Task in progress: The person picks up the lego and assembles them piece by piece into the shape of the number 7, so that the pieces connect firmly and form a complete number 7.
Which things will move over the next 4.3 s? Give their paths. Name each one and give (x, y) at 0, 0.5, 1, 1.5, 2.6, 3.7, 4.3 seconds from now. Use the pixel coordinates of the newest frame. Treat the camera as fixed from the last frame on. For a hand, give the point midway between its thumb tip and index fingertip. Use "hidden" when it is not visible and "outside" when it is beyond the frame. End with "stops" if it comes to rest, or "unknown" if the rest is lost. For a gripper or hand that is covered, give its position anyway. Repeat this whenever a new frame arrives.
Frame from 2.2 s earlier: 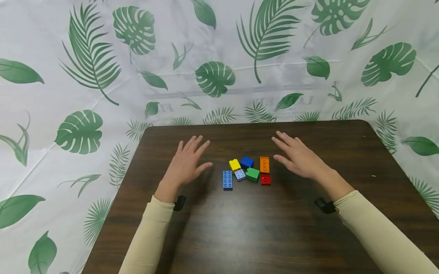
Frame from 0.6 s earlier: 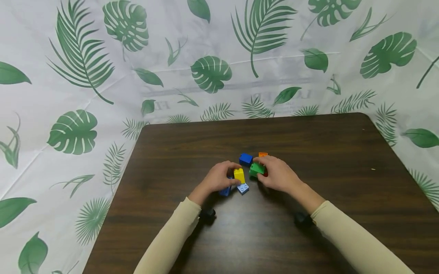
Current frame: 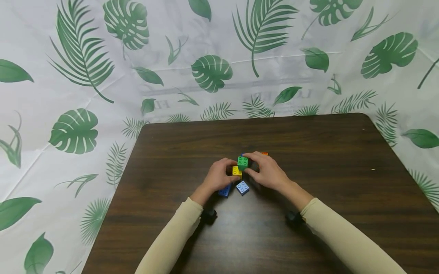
right hand: (246, 163) (240, 166) (240, 166) (242, 165) (249, 155) (247, 152) (239, 158)

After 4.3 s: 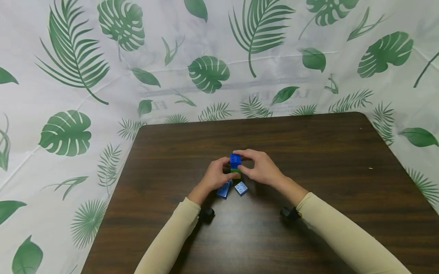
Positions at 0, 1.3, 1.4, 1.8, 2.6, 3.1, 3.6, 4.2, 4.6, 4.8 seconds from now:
orange long flat brick: hidden hidden hidden hidden hidden (262, 161) (262, 159) (262, 158) (250, 148) (244, 146)
left hand: (240, 168) (241, 169) (241, 169) (240, 170) (239, 164) (239, 167) (238, 168) (239, 159) stops
right hand: (237, 160) (238, 162) (238, 163) (237, 162) (238, 162) (265, 157) (266, 164) (267, 158) (258, 149) (252, 151)

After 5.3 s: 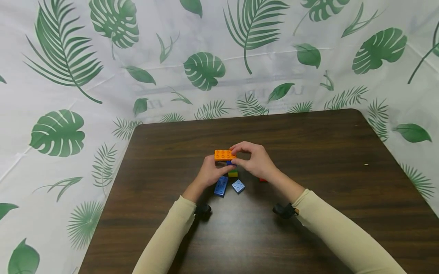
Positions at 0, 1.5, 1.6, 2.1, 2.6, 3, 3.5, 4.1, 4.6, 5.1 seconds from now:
red square flat brick: (263, 180) (263, 180) (263, 180) (263, 180) (264, 176) (252, 180) (224, 188) (206, 167) (211, 156) (210, 156)
left hand: (235, 162) (235, 162) (235, 162) (236, 162) (226, 163) (213, 172) (226, 185) (208, 163) (211, 150) (212, 149)
right hand: (234, 158) (234, 159) (235, 159) (247, 159) (263, 179) (253, 179) (226, 185) (225, 188) (229, 189) (223, 187)

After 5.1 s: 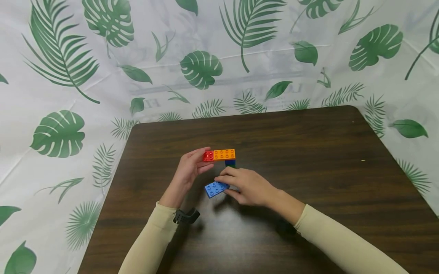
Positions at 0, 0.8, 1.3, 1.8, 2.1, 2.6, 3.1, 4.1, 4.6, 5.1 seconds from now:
blue long brick: (217, 188) (214, 149) stops
left hand: (210, 148) (207, 146) (211, 147) (213, 147) (213, 147) (212, 147) (212, 147) (212, 147) (216, 153) (217, 154)
right hand: (221, 187) (219, 149) (216, 152) (220, 148) (220, 148) (220, 148) (220, 148) (237, 142) (241, 185) (240, 186)

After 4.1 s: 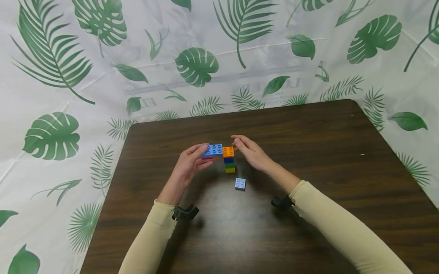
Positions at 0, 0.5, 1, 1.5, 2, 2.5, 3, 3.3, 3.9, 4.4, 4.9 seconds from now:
yellow square brick: (230, 170) (230, 170) (230, 170) (230, 170) (230, 170) (230, 170) (230, 170) (230, 170) (231, 170) (239, 179) (245, 184)
green square brick: (230, 165) (230, 165) (230, 165) (230, 165) (230, 165) (230, 165) (230, 165) (230, 165) (230, 164) (237, 168) (243, 172)
dark blue square brick: (229, 160) (229, 160) (229, 160) (229, 160) (229, 160) (229, 160) (229, 160) (229, 160) (229, 159) (234, 158) (241, 161)
red square flat brick: (207, 158) hidden hidden hidden hidden hidden hidden hidden (210, 158) (213, 154) (219, 156)
blue long brick: (212, 150) (212, 150) (212, 150) (212, 150) (212, 150) (212, 150) (212, 150) (212, 150) (211, 149) (216, 146) (223, 149)
pale blue square brick: (240, 183) (241, 183) (239, 184) (236, 150) (228, 149) (229, 149) (229, 149) (229, 148) (228, 147) (232, 143) (238, 147)
left hand: (210, 145) (213, 151) (214, 152) (214, 153) (214, 152) (215, 152) (214, 152) (211, 152) (205, 153) (209, 150) (215, 153)
right hand: (235, 140) (240, 183) (239, 184) (235, 153) (229, 150) (229, 151) (229, 150) (229, 151) (230, 150) (237, 145) (244, 148)

